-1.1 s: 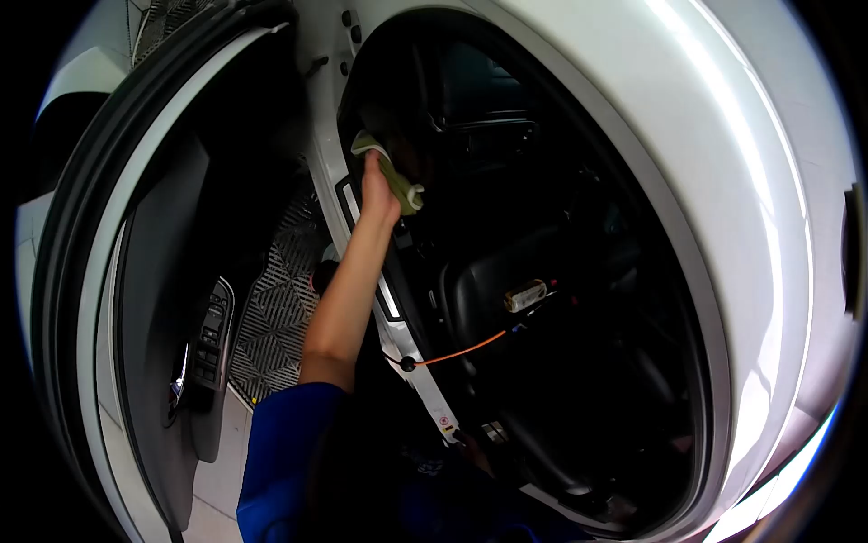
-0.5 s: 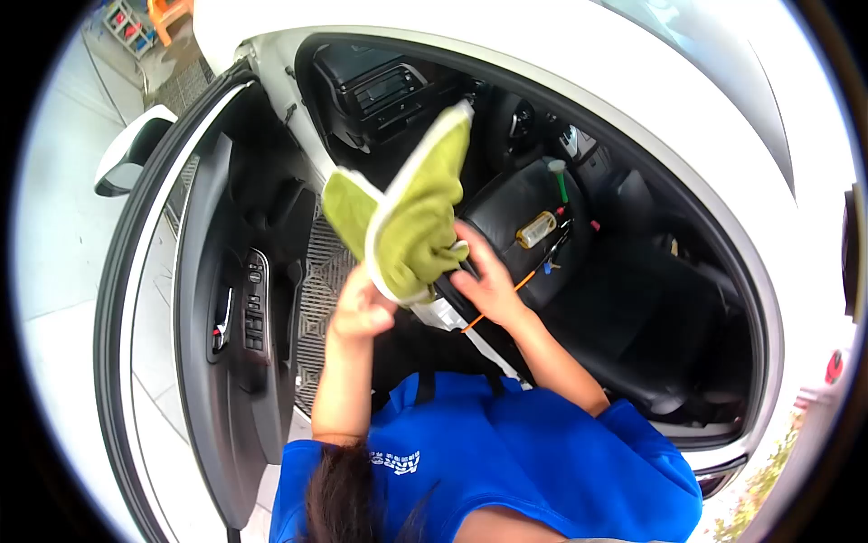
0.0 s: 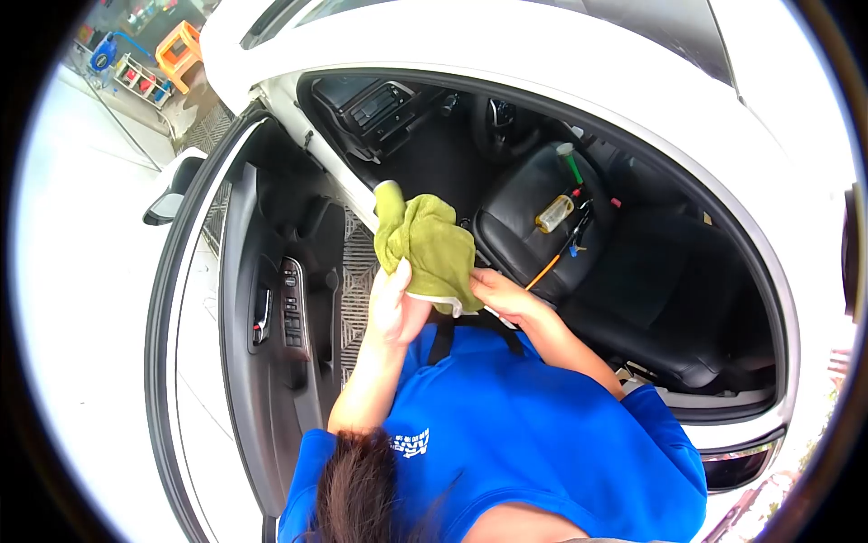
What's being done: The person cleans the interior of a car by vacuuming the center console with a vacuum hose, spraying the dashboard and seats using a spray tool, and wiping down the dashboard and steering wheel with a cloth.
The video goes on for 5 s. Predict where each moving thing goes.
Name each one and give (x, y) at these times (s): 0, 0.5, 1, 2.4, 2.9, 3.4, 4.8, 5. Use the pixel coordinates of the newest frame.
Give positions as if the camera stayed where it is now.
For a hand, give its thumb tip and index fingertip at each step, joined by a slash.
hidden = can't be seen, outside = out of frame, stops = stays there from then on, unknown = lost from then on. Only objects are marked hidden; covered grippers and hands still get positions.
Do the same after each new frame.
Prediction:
green cloth with white trim: (429, 251) (446, 262) (424, 169) (393, 127) (412, 149) (385, 137) (402, 95) (413, 115)
left hand: (403, 264)/(413, 225) (335, 244)/(353, 238) (358, 88)/(357, 81) (367, 99)/(361, 66) (368, 117)/(364, 69) (365, 91)/(361, 66) (357, 84)/(362, 66) (358, 85)/(364, 66)
right hand: (456, 277)/(445, 272) (564, 256)/(565, 263) (415, 185)/(420, 159) (387, 112)/(397, 102) (407, 158)/(403, 151) (379, 143)/(378, 133) (373, 94)/(384, 92) (408, 99)/(406, 102)

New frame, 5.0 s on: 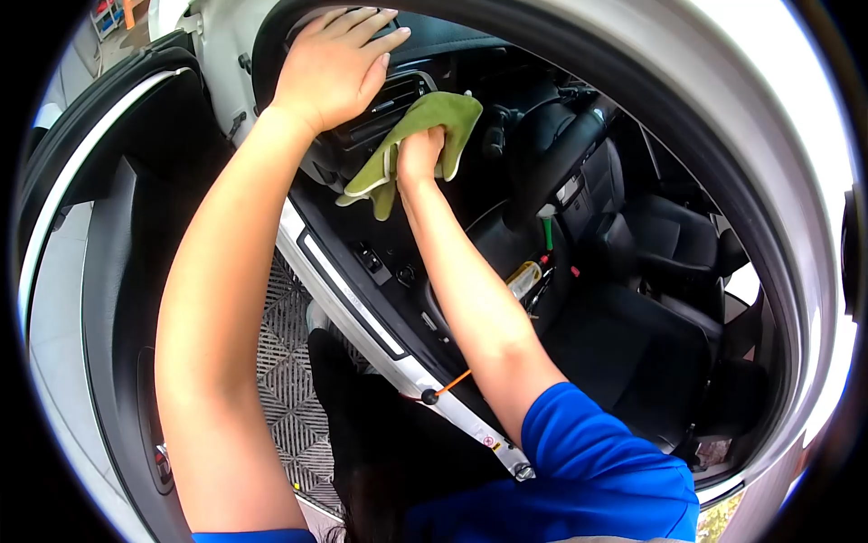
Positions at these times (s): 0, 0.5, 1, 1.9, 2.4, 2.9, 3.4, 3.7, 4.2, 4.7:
green cloth with white trim: (418, 133) (509, 180) (473, 157) (452, 160) (445, 160) (441, 173) (403, 159) (397, 150) (371, 173) (372, 173)
left hand: (386, 56)/(410, 28) (379, 56)/(396, 29) (376, 54)/(392, 31) (374, 58)/(390, 35) (374, 51)/(402, 28) (374, 54)/(403, 32) (373, 58)/(391, 35) stops
right hand: (421, 108)/(412, 110) (526, 125)/(527, 112) (517, 135)/(503, 123) (500, 122)/(482, 114) (491, 157)/(470, 133) (504, 132)/(467, 126) (405, 136)/(415, 114) (361, 164)/(372, 146) (388, 145)/(395, 143) (371, 168)/(370, 168)

